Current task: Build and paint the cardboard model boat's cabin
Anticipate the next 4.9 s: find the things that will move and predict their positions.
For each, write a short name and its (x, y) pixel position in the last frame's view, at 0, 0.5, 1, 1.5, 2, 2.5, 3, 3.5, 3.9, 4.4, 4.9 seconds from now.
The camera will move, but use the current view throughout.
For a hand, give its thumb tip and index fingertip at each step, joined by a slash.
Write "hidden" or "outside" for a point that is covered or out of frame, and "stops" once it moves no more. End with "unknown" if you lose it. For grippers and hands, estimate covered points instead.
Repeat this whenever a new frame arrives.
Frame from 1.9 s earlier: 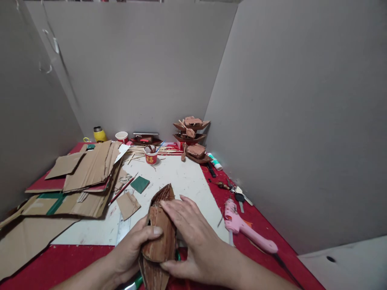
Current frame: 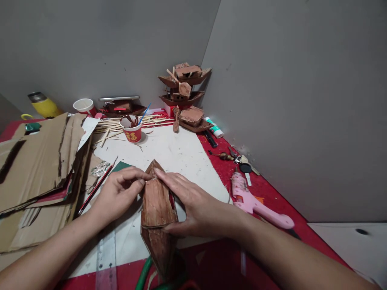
brown cardboard model boat: (158, 207) (158, 210) (158, 207) (159, 208) (159, 207) (160, 206) (160, 207) (159, 208) (161, 203) (152, 214) (130, 192)
left hand: (146, 181)/(153, 180) (148, 185)/(152, 186) (156, 230)/(156, 170) (153, 224)/(155, 170) (151, 227)/(156, 172) (149, 223)/(158, 175) (152, 225)/(155, 171) (154, 226)/(156, 171) (128, 174)/(130, 155) (142, 185)/(163, 187) (119, 173)/(138, 174)
right hand: (167, 231)/(155, 170) (166, 235)/(154, 172) (167, 229)/(158, 170) (167, 229)/(158, 173) (168, 228)/(158, 173) (168, 226)/(160, 169) (169, 231)/(160, 172) (171, 230)/(160, 172) (171, 228)/(174, 159) (164, 249)/(163, 176) (174, 207)/(164, 183)

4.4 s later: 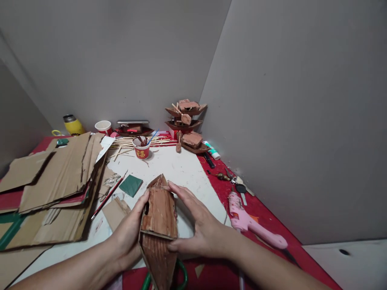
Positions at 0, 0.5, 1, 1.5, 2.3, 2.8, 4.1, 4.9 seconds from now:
brown cardboard model boat: (160, 217) (142, 198) (146, 207) (149, 217) (142, 199) (145, 202) (145, 197) (144, 194)
red paper cup of brown paint: (141, 148) (141, 148) (141, 148) (141, 148) (141, 148) (142, 149) (164, 162) (164, 162)
blue paintbrush: (150, 139) (150, 139) (150, 139) (150, 139) (150, 139) (151, 140) (188, 143) (191, 186)
left hand: (152, 192)/(168, 197) (134, 181)/(149, 183) (141, 182)/(162, 192) (143, 189)/(156, 193) (135, 179)/(153, 184) (135, 178)/(155, 184) (136, 180)/(151, 182) (135, 179)/(150, 180)
right hand: (169, 249)/(170, 184) (178, 213)/(171, 191) (181, 231)/(175, 232) (177, 245)/(175, 250) (171, 167)/(169, 159) (138, 151)/(137, 144) (184, 133)/(182, 138) (205, 177)/(196, 183)

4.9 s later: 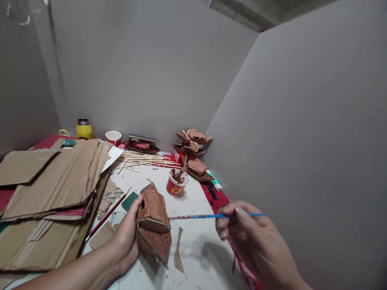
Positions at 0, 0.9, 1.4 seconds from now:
blue paintbrush: (213, 216) (221, 249) (215, 251)
right hand: (236, 209)/(225, 214) (236, 254)/(220, 248) (225, 255)/(209, 249)

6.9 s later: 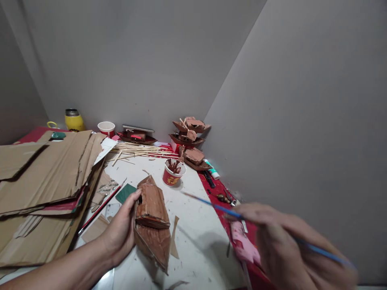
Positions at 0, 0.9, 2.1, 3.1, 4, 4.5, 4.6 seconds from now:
blue paintbrush: (260, 224) (187, 163) (209, 221) (218, 227) (212, 241) (211, 250) (209, 248)
right hand: (259, 223)/(244, 215) (181, 162)/(182, 168) (221, 215)/(214, 219) (227, 224)/(218, 224) (217, 248)/(204, 241) (215, 260)/(202, 251) (213, 255)/(201, 249)

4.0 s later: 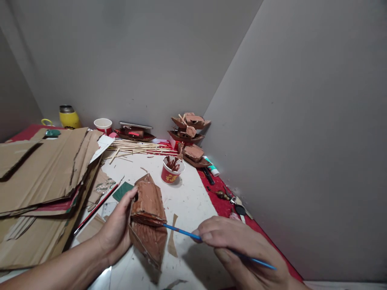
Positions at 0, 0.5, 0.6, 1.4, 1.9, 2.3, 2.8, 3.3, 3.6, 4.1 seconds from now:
blue paintbrush: (212, 243) (211, 253) (208, 250) (194, 256) (184, 256) (194, 256) (199, 260) (201, 255) (208, 258) (219, 254)
right hand: (217, 249)/(203, 244) (215, 262)/(201, 254) (213, 257)/(200, 252) (208, 271)/(194, 270) (203, 285)/(185, 268) (219, 284)/(197, 270) (215, 286)/(195, 272) (221, 282)/(200, 268) (215, 259)/(206, 268) (231, 262)/(218, 263)

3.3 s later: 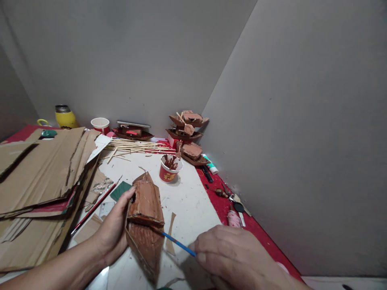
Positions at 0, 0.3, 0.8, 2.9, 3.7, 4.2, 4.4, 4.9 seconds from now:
blue paintbrush: (195, 255) (202, 257) (213, 253) (194, 259) (188, 255) (198, 262) (182, 255) (190, 262)
right hand: (215, 281)/(194, 267) (209, 258)/(200, 267) (225, 260)/(211, 262) (220, 285)/(198, 270) (214, 283)/(192, 266) outside/(193, 281) (200, 285)/(185, 265) (195, 281)/(186, 273)

